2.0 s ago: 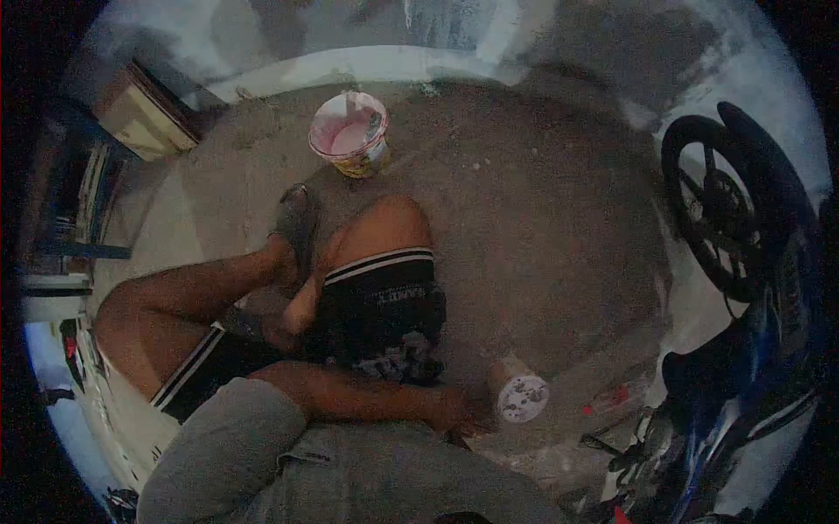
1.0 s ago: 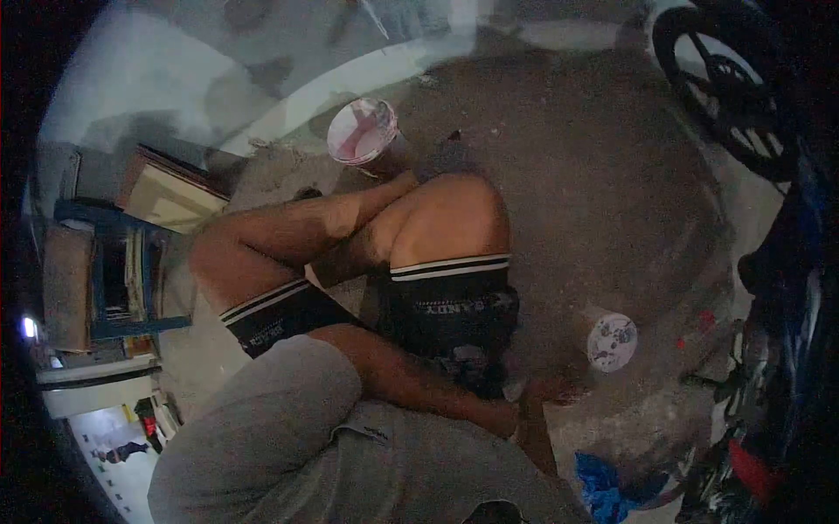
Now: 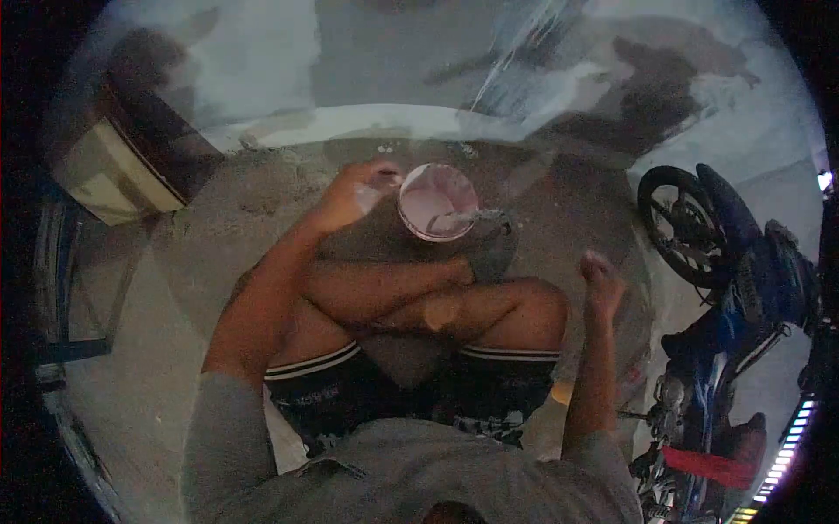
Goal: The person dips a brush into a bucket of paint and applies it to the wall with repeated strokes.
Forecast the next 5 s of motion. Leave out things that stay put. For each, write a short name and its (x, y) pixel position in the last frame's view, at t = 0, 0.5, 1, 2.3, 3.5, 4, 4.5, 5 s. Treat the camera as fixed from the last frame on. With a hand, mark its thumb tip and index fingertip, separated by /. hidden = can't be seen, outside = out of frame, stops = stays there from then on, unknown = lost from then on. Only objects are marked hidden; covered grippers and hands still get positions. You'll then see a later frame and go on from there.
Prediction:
paint brush: (469, 217) (469, 217) (468, 215) (442, 198) (444, 195) (483, 156) (499, 151) (506, 198)
left hand: (397, 196)/(399, 185) (370, 210)/(378, 196) (378, 217)/(377, 207) (378, 240)/(373, 233) (365, 204)/(363, 196) (354, 206)/(358, 188) (363, 207)/(361, 194) (361, 214)/(358, 198)
right hand: (581, 240)/(579, 236) (533, 169)/(523, 176) (485, 199)/(491, 189) (445, 185)/(448, 178) (448, 190)/(458, 186) (499, 162)/(493, 149) (516, 137)/(523, 133) (553, 206)/(556, 191)

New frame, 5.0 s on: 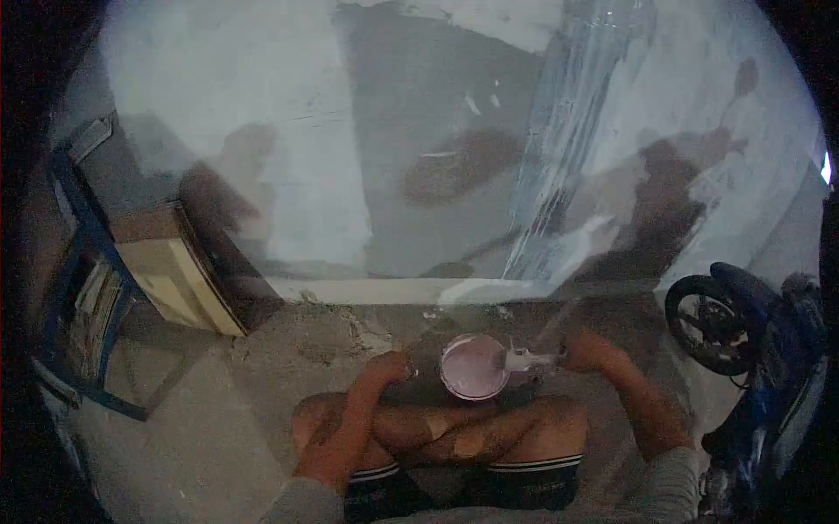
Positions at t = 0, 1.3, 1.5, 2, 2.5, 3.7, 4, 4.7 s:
paint brush: (532, 359) (351, 220) (345, 210) (344, 67) (360, 9) (352, 116) (384, 279) (380, 262)
left hand: (408, 375)/(406, 360) (414, 376)/(416, 367) (413, 379)/(413, 372) (416, 381)/(415, 375) (425, 380)/(418, 373) (419, 380)/(418, 374) (396, 329)/(403, 328) (382, 308)/(388, 316)
right hand: (570, 363)/(573, 349) (380, 263)/(381, 241) (389, 248)/(388, 228) (399, 151)/(396, 126) (421, 26)/(416, 14) (414, 222)/(408, 167) (403, 347)/(403, 313) (486, 397)/(480, 374)

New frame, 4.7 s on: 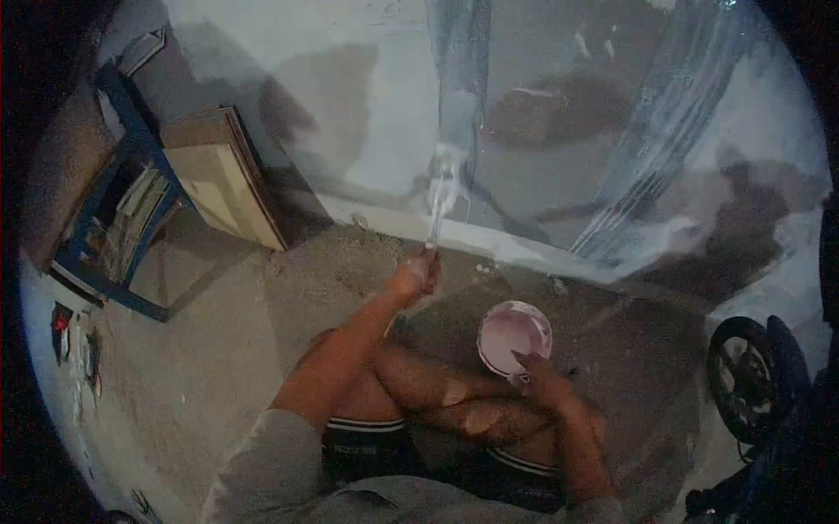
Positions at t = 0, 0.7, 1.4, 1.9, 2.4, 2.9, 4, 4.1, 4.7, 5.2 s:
paint brush: (442, 199) (430, 221) (442, 273) (456, 237) (467, 228) (453, 278) (456, 266) (460, 253) (500, 129) (501, 111)
left hand: (432, 250)/(437, 261) (419, 251)/(421, 261) (435, 289)/(436, 297) (446, 280)/(447, 286) (453, 257)/(456, 269) (448, 294)/(450, 300) (454, 280)/(459, 289) (455, 274)/(460, 284) (482, 195)/(482, 211) (483, 164)/(486, 167)
right hand: (516, 378)/(518, 352) (528, 380)/(531, 352) (529, 380)/(531, 355) (532, 380)/(531, 354) (529, 379)/(531, 355) (532, 381)/(533, 357) (536, 384)/(536, 358) (535, 385)/(534, 359) stops

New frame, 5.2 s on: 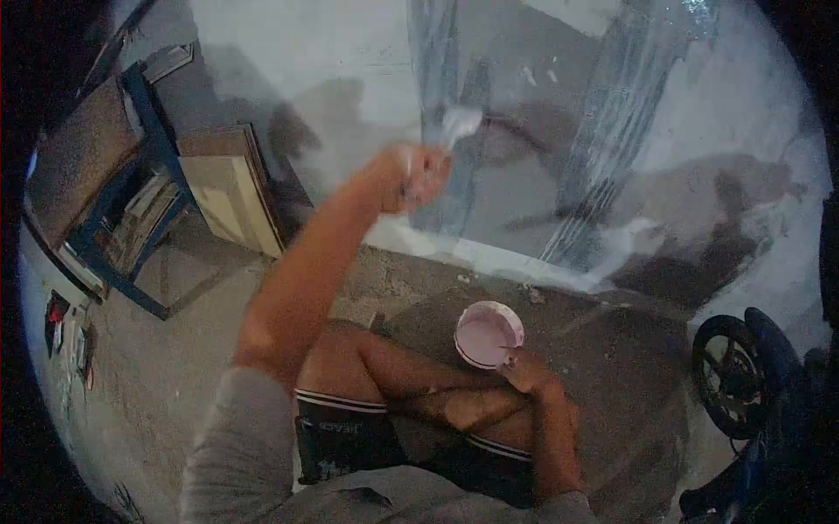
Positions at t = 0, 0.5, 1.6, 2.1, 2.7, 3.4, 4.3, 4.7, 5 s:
paint brush: (455, 131) (451, 63) (440, 252) (488, 331) (501, 326) (498, 338) (489, 339) (505, 321) (499, 330)
left hand: (443, 169)/(445, 171) (439, 122)/(442, 130) (438, 284)/(441, 291) (468, 321)/(475, 329) (429, 308)/(427, 297) (419, 330)/(418, 323) (424, 336)/(427, 325) (436, 337)/(438, 324) (433, 336)/(434, 326)
right hand: (500, 370)/(507, 349) (499, 369)/(506, 350) (500, 354)/(507, 333) (501, 341)/(504, 322) (504, 323)/(516, 322) (498, 338)/(508, 334) (491, 338)/(503, 336) (508, 318)/(519, 316) (492, 332)/(504, 331)

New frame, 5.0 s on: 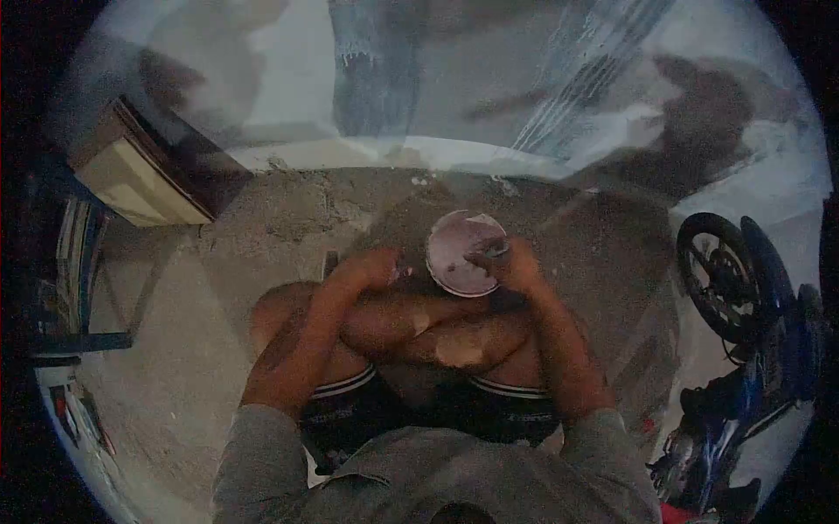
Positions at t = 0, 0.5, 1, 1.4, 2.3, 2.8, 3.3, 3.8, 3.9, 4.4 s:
paint brush: (482, 252) (466, 235) (439, 227) (438, 234) (440, 233) (439, 230) (444, 236) (442, 233) stops
left hand: (402, 274)/(399, 257) (471, 239)/(476, 213) (444, 210)/(436, 200) (440, 211)/(430, 199) (438, 204)/(429, 200) (440, 210)/(435, 201) (447, 227)/(444, 212) (443, 214)/(439, 207) stops
right hand: (476, 258)/(488, 251) (467, 247)/(474, 223) (460, 269)/(463, 267) (440, 268)/(444, 247) (440, 265)/(437, 259) (452, 245)/(453, 233) (467, 229)/(458, 228) (484, 221)/(473, 223) (473, 237)/(473, 232) (490, 178)/(499, 141)

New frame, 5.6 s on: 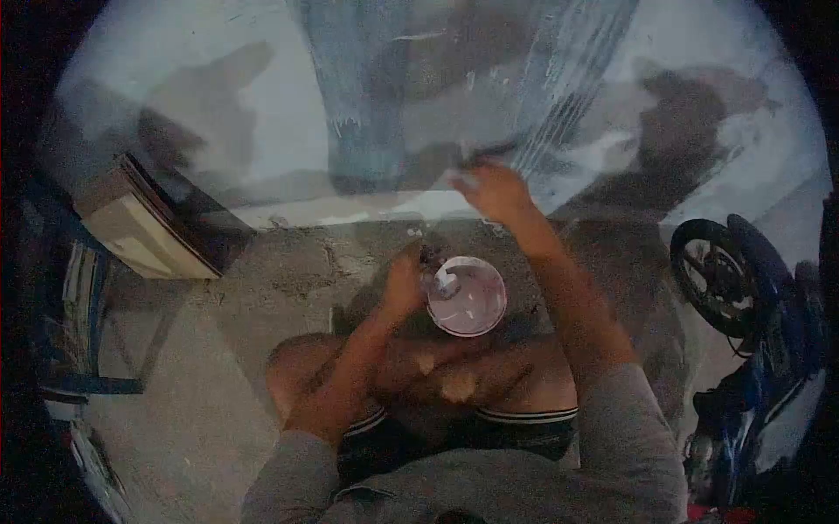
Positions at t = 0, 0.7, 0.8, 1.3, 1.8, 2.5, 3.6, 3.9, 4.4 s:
paint brush: (440, 274) (485, 282) (485, 286) (484, 293) (505, 294) (536, 269) (407, 133) outside (346, 47)
left hand: (439, 267)/(433, 254) (376, 258)/(371, 243) (369, 272)/(359, 257) (384, 298)/(375, 283) (391, 301)/(378, 289) (384, 305)/(377, 292) (392, 317)/(384, 301) (400, 313)/(390, 292) (434, 315)/(433, 294)
right hand: (458, 190)/(465, 161) (483, 281)/(494, 269) (481, 286)/(493, 276) (509, 268)/(519, 266) (536, 279)/(550, 270) (586, 253)/(589, 242) (457, 217)/(440, 196) outside (413, 114)/(410, 88)

